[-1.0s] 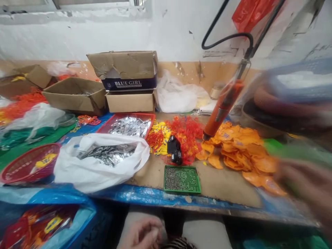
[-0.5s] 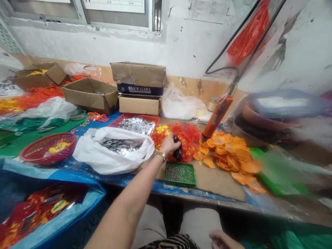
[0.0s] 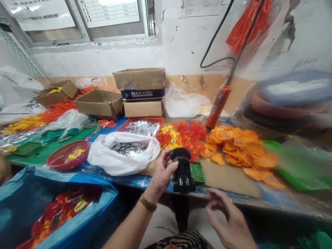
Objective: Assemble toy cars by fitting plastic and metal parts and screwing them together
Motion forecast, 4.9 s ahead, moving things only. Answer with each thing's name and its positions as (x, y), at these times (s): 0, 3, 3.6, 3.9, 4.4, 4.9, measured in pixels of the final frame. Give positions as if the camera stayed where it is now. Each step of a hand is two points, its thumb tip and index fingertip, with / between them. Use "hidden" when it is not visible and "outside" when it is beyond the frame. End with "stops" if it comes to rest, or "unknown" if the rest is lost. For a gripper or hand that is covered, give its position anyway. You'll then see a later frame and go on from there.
black toy car chassis: (183, 171) (154, 209) (153, 191) (160, 194) (163, 197) (166, 197)
red plastic roll cage: hidden (193, 145) (174, 167) (172, 161) (184, 163) (169, 175)
left hand: (178, 161)/(174, 151) (153, 189)/(157, 177) (158, 167)/(167, 159) (163, 170)/(165, 158) (162, 173)/(167, 167) (158, 171)/(163, 163)
right hand: (208, 207)/(207, 192) (196, 132)/(194, 133) (183, 158)/(182, 161) (176, 160)/(179, 151) (183, 160)/(185, 152) (168, 179)/(169, 165)

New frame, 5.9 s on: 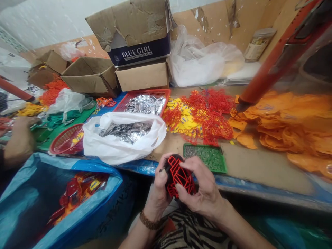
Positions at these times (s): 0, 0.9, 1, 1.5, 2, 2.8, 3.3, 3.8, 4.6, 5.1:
black toy car chassis: (178, 178) (180, 180) (180, 181) (180, 181) (178, 181) (180, 185) (181, 190) (183, 188) (200, 203) (202, 202)
red plastic roll cage: (181, 177) (184, 179) (184, 179) (183, 179) (182, 179) (183, 183) (185, 191) (189, 190) (204, 207) (207, 206)
orange toy car hood: (247, 140) (247, 140) (247, 140) (247, 140) (247, 140) (247, 140) (247, 140) (247, 140) (261, 153) (216, 165)
left hand: (164, 169)/(175, 160) (167, 172)/(175, 161) (169, 174)/(177, 162) (169, 173)/(177, 163) (181, 179)/(177, 163) (176, 183)/(178, 168) (174, 179)/(181, 179) (187, 202)/(186, 173) (203, 200)/(205, 169) (209, 199)/(198, 170)
right hand: (178, 183)/(180, 167) (180, 185)/(182, 170) (181, 185)/(183, 170) (180, 186)/(182, 171) (180, 185)/(182, 172) (178, 188)/(183, 174) (179, 187)/(186, 177) (179, 195)/(192, 179) (266, 160)/(258, 160) (214, 176)/(220, 157)

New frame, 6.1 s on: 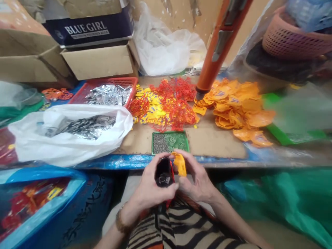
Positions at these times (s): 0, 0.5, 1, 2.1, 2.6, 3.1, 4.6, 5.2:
black toy car chassis: (164, 176) (169, 178) (170, 177) (171, 180) (172, 181) (172, 182) (173, 187) (173, 191)
orange toy car hood: (179, 164) (180, 171) (177, 169) (179, 170) (179, 172) (179, 173) (178, 178) (179, 182)
left hand: (177, 182)/(172, 155) (176, 188)/(170, 156) (177, 185)/(170, 156) (181, 186)/(174, 159) (180, 187)/(174, 161) (181, 189)/(175, 163) (180, 192)/(175, 167) (184, 197)/(180, 173)
right hand: (181, 180)/(177, 152) (182, 182)/(174, 158) (184, 175)/(171, 156) (182, 183)/(174, 158) (182, 186)/(172, 158) (180, 187)/(172, 160) (178, 189)/(176, 177) (179, 192)/(177, 187)

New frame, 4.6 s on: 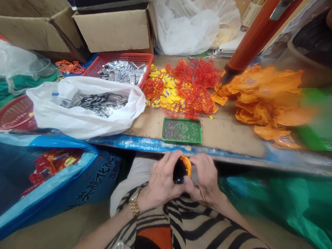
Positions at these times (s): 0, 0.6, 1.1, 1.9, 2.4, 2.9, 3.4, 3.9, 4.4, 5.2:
black toy car chassis: (179, 172) (179, 176) (181, 173) (150, 177) (150, 158) (150, 167) (150, 178) (155, 172) stops
orange toy car hood: (186, 165) (187, 168) (187, 166) (150, 153) (150, 152) (152, 155) (154, 158) (159, 154) stops
orange electric screwdriver: (257, 33) (257, 33) (257, 33) (257, 33) (257, 33) (260, 49) (289, 47) (253, 83) (244, 90) (240, 92)
left hand: (186, 178)/(184, 154) (190, 183)/(188, 160) (190, 175)/(188, 160) (148, 152)/(156, 144) (145, 154)/(155, 147) unknown
right hand: (186, 175)/(185, 164) (186, 178)/(184, 173) (187, 174)/(182, 169) (181, 163)/(179, 169) (247, 72)/(273, 49) (255, 54)/(293, 18) (218, 69)/(220, 50) (196, 92)/(202, 85) (195, 97)/(202, 84) (191, 100)/(200, 93)

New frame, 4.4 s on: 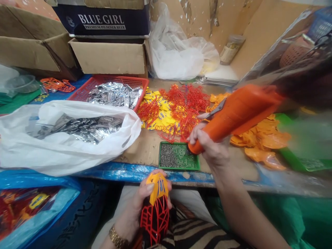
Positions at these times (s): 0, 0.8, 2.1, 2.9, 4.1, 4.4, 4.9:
black toy car chassis: (155, 211) (155, 213) (160, 218) (161, 218) (162, 219) (161, 221) (163, 226)
red plastic roll cage: (156, 216) (156, 216) (161, 221) (162, 222) (163, 222) (161, 225) (164, 231)
orange toy car hood: (158, 186) (158, 186) (161, 187) (161, 188) (162, 189) (161, 190) (163, 195)
orange electric screwdriver: (233, 116) (230, 118) (249, 142) (249, 138) (252, 142) (262, 128) (279, 75)
left hand: (152, 185)/(164, 175) (153, 184)/(164, 175) (151, 184)/(167, 177) (152, 184)/(170, 185) (154, 184)/(171, 193) (150, 186)/(168, 180) (154, 198)/(170, 184)
right hand: (196, 130)/(201, 117) (192, 132)/(199, 125) (192, 167)/(202, 149) (189, 168)/(196, 141) (180, 170)/(194, 155) unknown

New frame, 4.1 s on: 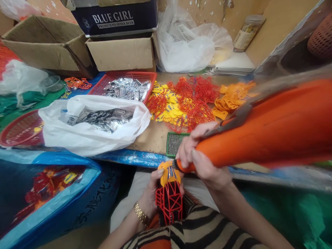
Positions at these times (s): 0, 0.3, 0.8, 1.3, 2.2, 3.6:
black toy car chassis: (169, 197) (168, 198) (169, 200) (173, 205) (174, 201) (171, 201)
red plastic roll cage: (170, 200) (168, 201) (170, 204) (173, 209) (174, 206) (171, 206)
orange toy car hood: (169, 173) (168, 173) (170, 177) (175, 181) (176, 180) (172, 178)
orange electric screwdriver: (262, 131) (275, 118) (312, 53) (287, 91) (261, 107) (256, 108)
left hand: (162, 168)/(177, 177) (158, 169)/(174, 165) (162, 177)/(177, 168) (168, 185)/(185, 171) (168, 189)/(186, 174) (163, 183)/(179, 171)
right hand: (184, 148)/(197, 136) (248, 139)/(245, 98) (252, 89)/(251, 74) (220, 114)/(230, 104) (211, 121)/(220, 116) (207, 123)/(220, 114)

